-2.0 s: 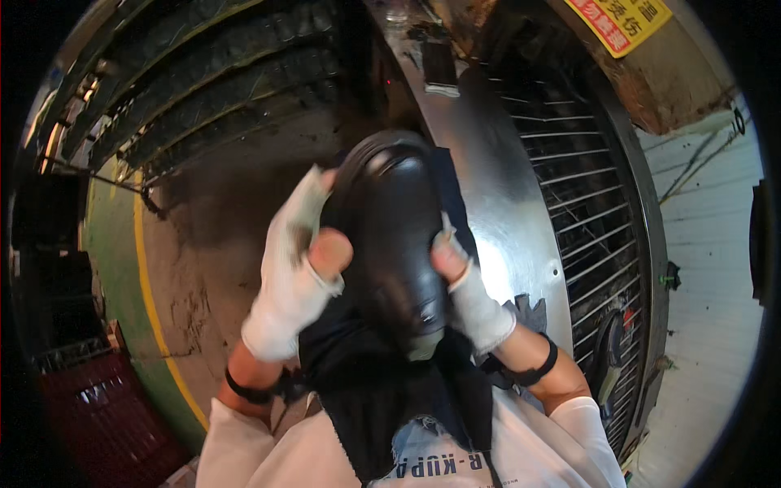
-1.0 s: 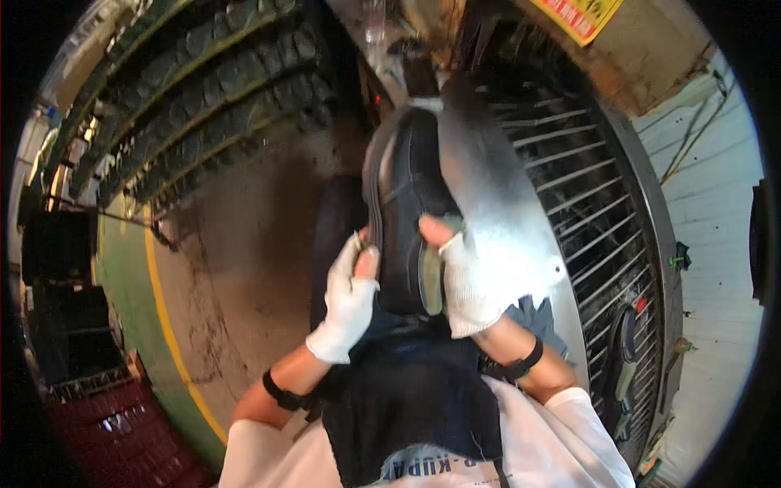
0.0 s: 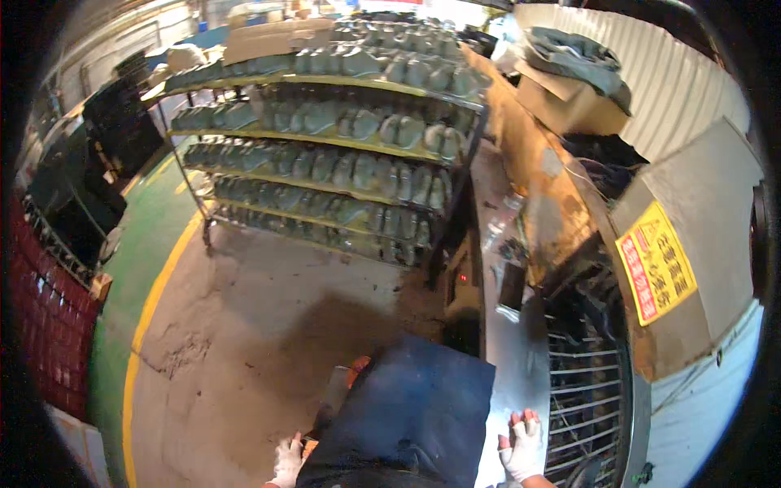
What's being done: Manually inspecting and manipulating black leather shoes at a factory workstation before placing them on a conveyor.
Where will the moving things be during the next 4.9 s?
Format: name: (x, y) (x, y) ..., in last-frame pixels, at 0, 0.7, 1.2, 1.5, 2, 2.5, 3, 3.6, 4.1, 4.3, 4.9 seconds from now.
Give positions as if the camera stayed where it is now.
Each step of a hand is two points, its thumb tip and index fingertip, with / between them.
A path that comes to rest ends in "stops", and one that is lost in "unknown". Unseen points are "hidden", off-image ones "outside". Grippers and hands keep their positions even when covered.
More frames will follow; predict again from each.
left hand: (309, 450)/(303, 438) (311, 454)/(309, 444) (303, 433)/(294, 427) (306, 373)/(305, 376) (445, 422)/(432, 410) (457, 415)/(439, 413) (452, 418)/(439, 425) stops
right hand: (501, 441)/(516, 418) (504, 437)/(520, 415) (519, 369)/(535, 351) (513, 365)/(528, 352) stops

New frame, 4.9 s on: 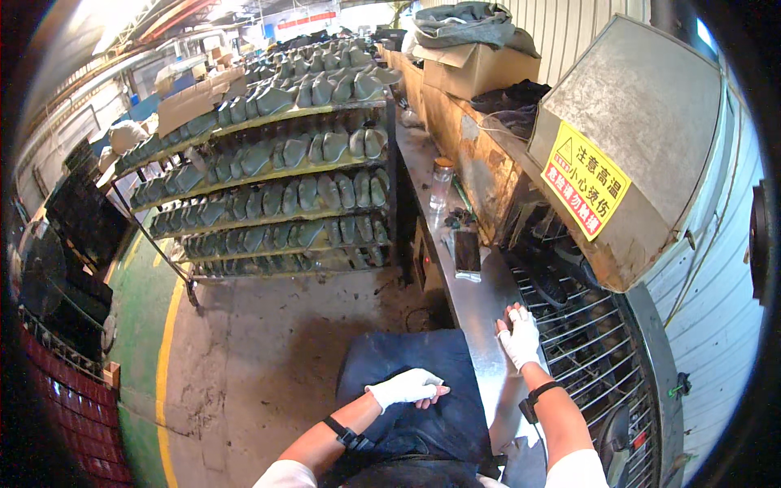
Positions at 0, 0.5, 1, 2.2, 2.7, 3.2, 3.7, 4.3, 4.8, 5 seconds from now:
black rubber sole: (544, 284) (544, 284) (544, 284) (544, 284) (544, 284) (544, 284) (544, 284) (544, 284) (555, 299) (539, 304)
right hand: (500, 324)/(511, 314) (501, 323)/(511, 313) (501, 323)/(512, 311) (501, 323)/(512, 313) (501, 324)/(511, 312) (501, 324)/(511, 315) (501, 321)/(510, 311) (504, 327)/(513, 312) (546, 323)/(551, 323) (552, 345)/(550, 334)

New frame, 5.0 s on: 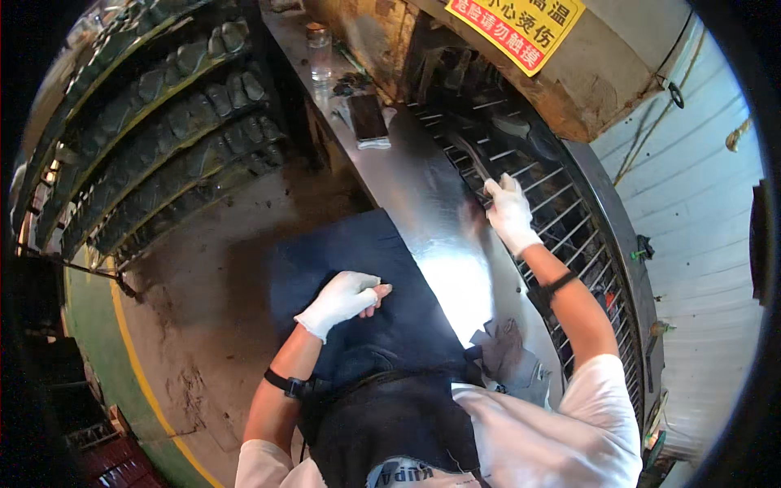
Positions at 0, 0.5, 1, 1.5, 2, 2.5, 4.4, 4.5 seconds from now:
black rubber sole: (470, 161) (507, 258) (380, 257) (382, 241) (328, 297) (176, 473) (304, 261) (301, 263)
black leather shoe upper on last: (522, 132) (522, 132) (513, 135) (515, 140) (508, 189) (437, 294) (367, 304) (366, 305)
left hand: (389, 287)/(375, 306) (399, 284)/(395, 252) (368, 297)/(364, 294) (376, 288)/(374, 282) (376, 286)/(379, 279) (351, 256)/(376, 246) (289, 217)/(360, 193) (288, 218)/(360, 195)
right hand: (494, 205)/(489, 194) (481, 194)/(446, 192) (526, 156)/(537, 134) (524, 166)/(540, 138) (508, 225)/(537, 201) (495, 288)/(450, 238) (411, 284)/(385, 286) (411, 286)/(386, 287)

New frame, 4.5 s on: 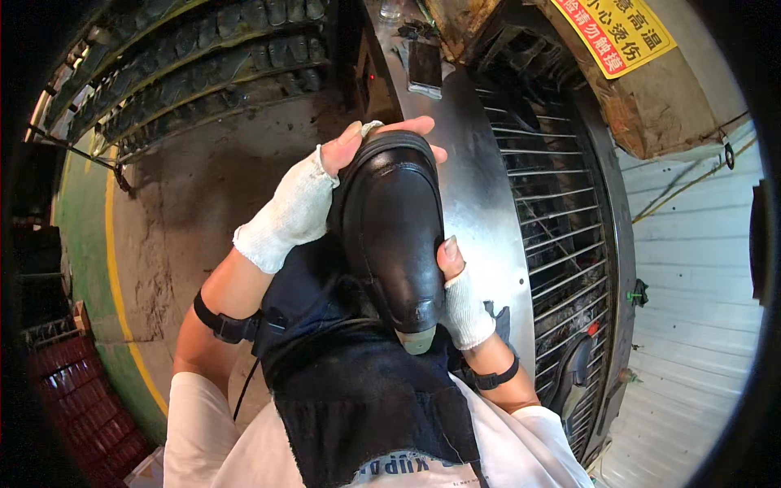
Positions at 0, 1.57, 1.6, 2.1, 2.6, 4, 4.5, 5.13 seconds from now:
black rubber sole: (384, 140) (415, 192) (387, 182) (385, 227) (404, 286) (371, 131) (397, 178) (357, 211)
black leather shoe upper on last: (397, 239) (464, 264) (447, 251) (427, 253) (424, 268) (371, 135) (399, 181) (350, 278)
left hand: (351, 110)/(425, 123) (429, 258)/(405, 158) (424, 240)/(392, 145) (392, 274)/(364, 189) (367, 277)/(393, 236) (369, 198)/(356, 167) (334, 218)/(358, 176) (247, 170)/(313, 157)
right hand: (440, 239)/(405, 234) (433, 257)/(445, 178) (442, 267)/(466, 173) (455, 266)/(445, 238) (442, 230)/(427, 199) (378, 196)/(391, 169) (388, 232)/(384, 173) (446, 315)/(399, 252)

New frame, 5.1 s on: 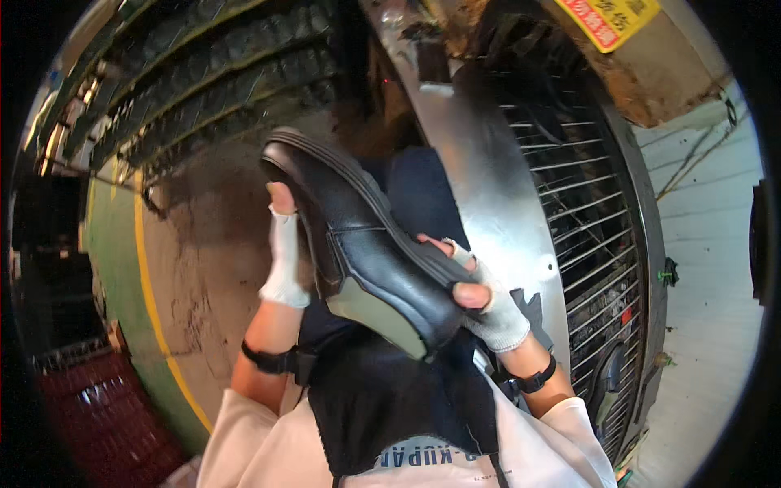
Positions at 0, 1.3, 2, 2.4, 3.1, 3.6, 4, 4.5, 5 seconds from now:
black rubber sole: (372, 201) (377, 289) (400, 162) (582, 282) (602, 320) stops
black leather shoe upper on last: (366, 256) (414, 271) (438, 174) (598, 284) (610, 329) stops
black rubber sole: (545, 118) (545, 118) (545, 118) (545, 118) (536, 121) (539, 211) (434, 203) (422, 219) (416, 229)
black leather shoe upper on last: hidden hidden hidden (576, 97) (576, 97) (576, 97) (576, 97) (554, 105) (549, 150)
left hand: (271, 177)/(332, 161) (399, 221)/(378, 175) (392, 218)/(369, 168) (423, 236)/(427, 244) (413, 243)/(408, 245) (440, 265)/(446, 214) (425, 236)/(427, 222) (419, 236)/(412, 229) (417, 234)/(418, 222)
right hand: (466, 294)/(420, 241) (432, 277)/(417, 263) (466, 171)/(419, 172) (602, 293)/(601, 280) (545, 152)/(550, 131) (534, 246)/(547, 247) (531, 163)/(546, 145) (560, 132)/(574, 107) (546, 186)/(568, 169)

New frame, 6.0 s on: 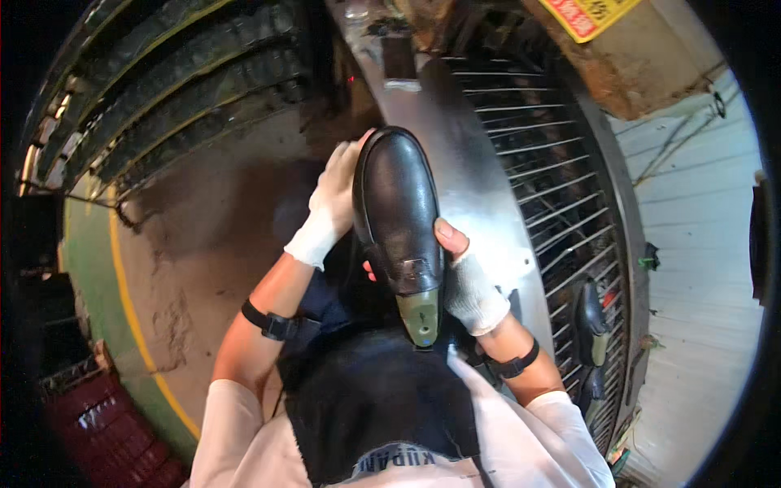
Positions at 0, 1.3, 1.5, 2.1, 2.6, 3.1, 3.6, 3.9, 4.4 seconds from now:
black rubber sole: (359, 232) (321, 163) (336, 166) (358, 209) (397, 171) (296, 193) (357, 213) (343, 202) (355, 209)
black leather shoe upper on last: (402, 232) (364, 243) (333, 233) (334, 245) (420, 235) (389, 211) (409, 222) (416, 209) (364, 241)
left hand: (376, 177)/(381, 164) (334, 206)/(365, 149) (318, 253)/(303, 146) (277, 254)/(305, 178) (424, 270)/(408, 187) (415, 237)/(353, 158) (394, 267)/(357, 193) (390, 261)/(381, 190) (356, 193)/(351, 159)
right hand: (441, 219)/(393, 227) (423, 225)/(377, 246) (380, 234)/(360, 266) (392, 273)/(375, 222) (405, 236)/(391, 185) (418, 271)/(433, 212) (434, 251)/(444, 211) (438, 260)/(428, 213) (379, 177)/(382, 157)

